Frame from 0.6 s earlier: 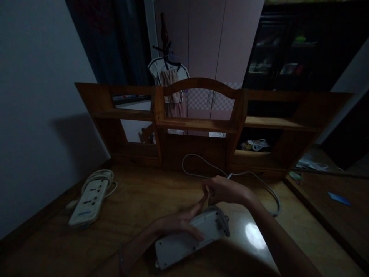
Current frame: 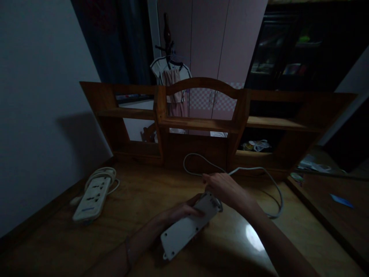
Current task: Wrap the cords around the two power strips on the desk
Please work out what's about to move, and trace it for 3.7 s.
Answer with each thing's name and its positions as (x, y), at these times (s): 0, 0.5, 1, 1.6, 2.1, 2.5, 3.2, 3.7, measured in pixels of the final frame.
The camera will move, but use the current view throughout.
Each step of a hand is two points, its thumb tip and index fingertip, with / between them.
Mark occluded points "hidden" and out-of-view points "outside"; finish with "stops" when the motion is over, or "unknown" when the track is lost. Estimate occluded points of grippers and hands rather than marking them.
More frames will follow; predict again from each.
white power strip with grey cord: (190, 225) (184, 206) (183, 201) (186, 213) (189, 224) (181, 200) stops
left hand: (202, 216)/(209, 200) (189, 186)/(196, 190) (183, 182)/(194, 187) (188, 202)/(204, 204) (191, 212)/(208, 206) (183, 183)/(193, 186) (186, 186)/(195, 190) (183, 184)/(192, 192)
right hand: (210, 185)/(206, 183) (206, 180)/(201, 181) (201, 179)/(198, 182) (212, 199)/(211, 197) (216, 214)/(205, 203) (196, 180)/(192, 159) (198, 180)/(192, 173) (194, 180)/(188, 169)

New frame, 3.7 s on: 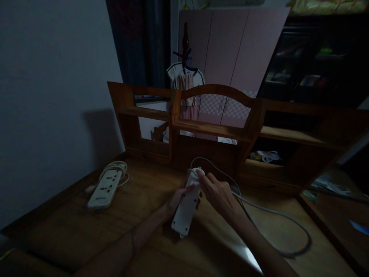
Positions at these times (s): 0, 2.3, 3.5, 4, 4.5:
white power strip with grey cord: (188, 203) (184, 223) (189, 202) (187, 215) (187, 218)
left hand: (191, 187)/(199, 196) (203, 207)/(204, 206) (187, 178)/(200, 190) (186, 187)/(200, 210) (187, 190)/(201, 216)
right hand: (202, 184)/(197, 172) (207, 196)/(203, 198) (203, 187)/(208, 189) (211, 207)/(212, 211) (217, 210)/(210, 205)

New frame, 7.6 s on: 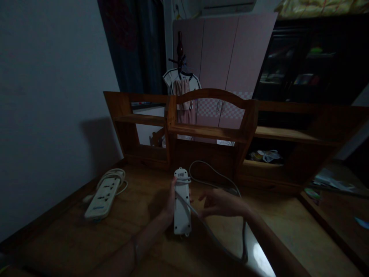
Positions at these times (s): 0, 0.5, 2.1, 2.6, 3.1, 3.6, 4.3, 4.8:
white power strip with grey cord: (182, 202) (182, 205) (192, 237) (190, 232) (192, 210) (186, 207) (191, 216) (193, 217)
right hand: (201, 215)/(198, 204) (213, 191)/(214, 195) (203, 199)/(203, 199) (202, 196)/(201, 198) (200, 193)/(195, 191) (201, 193)/(196, 191) (212, 208)/(214, 212) (213, 207)/(211, 210)

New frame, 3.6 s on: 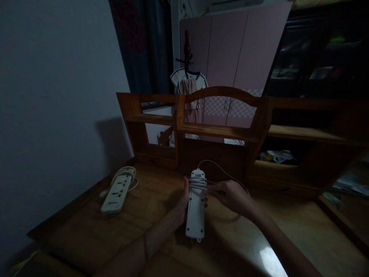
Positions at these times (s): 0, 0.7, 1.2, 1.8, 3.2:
white power strip with grey cord: (196, 205) (201, 215) (203, 216) (200, 208) (198, 211)
left hand: (187, 179)/(205, 191) (195, 183)/(216, 200) (195, 183)/(217, 196) (192, 182)/(210, 194) (190, 185)/(210, 205)
right hand: (212, 192)/(206, 191) (223, 208)/(225, 212) (224, 207)/(222, 210) (214, 186)/(213, 195) (212, 185)/(212, 194)

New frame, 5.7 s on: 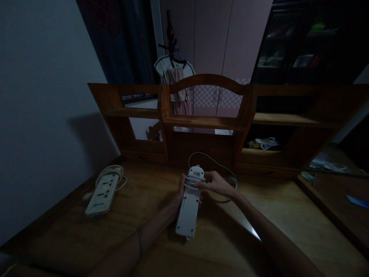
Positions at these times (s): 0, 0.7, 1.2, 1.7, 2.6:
white power strip with grey cord: (190, 202) (195, 198) (187, 193) (187, 197) (201, 227)
left hand: (185, 178)/(200, 193) (187, 177)/(206, 192) (179, 173)/(197, 181) (183, 175)/(198, 189) (206, 207)/(215, 200)
right hand: (197, 185)/(196, 183) (200, 178)/(200, 180) (199, 176)/(200, 184) (204, 180)/(204, 185) (219, 200)/(214, 200)

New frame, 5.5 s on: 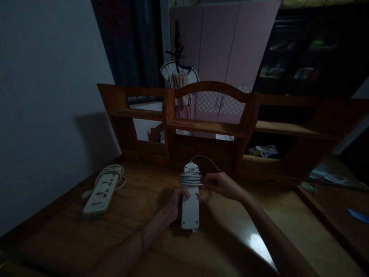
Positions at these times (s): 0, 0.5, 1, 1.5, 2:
left hand: (189, 196)/(198, 193) (190, 183)/(199, 191) (187, 182)/(201, 192) (185, 181)/(200, 191) (187, 178)/(200, 185)

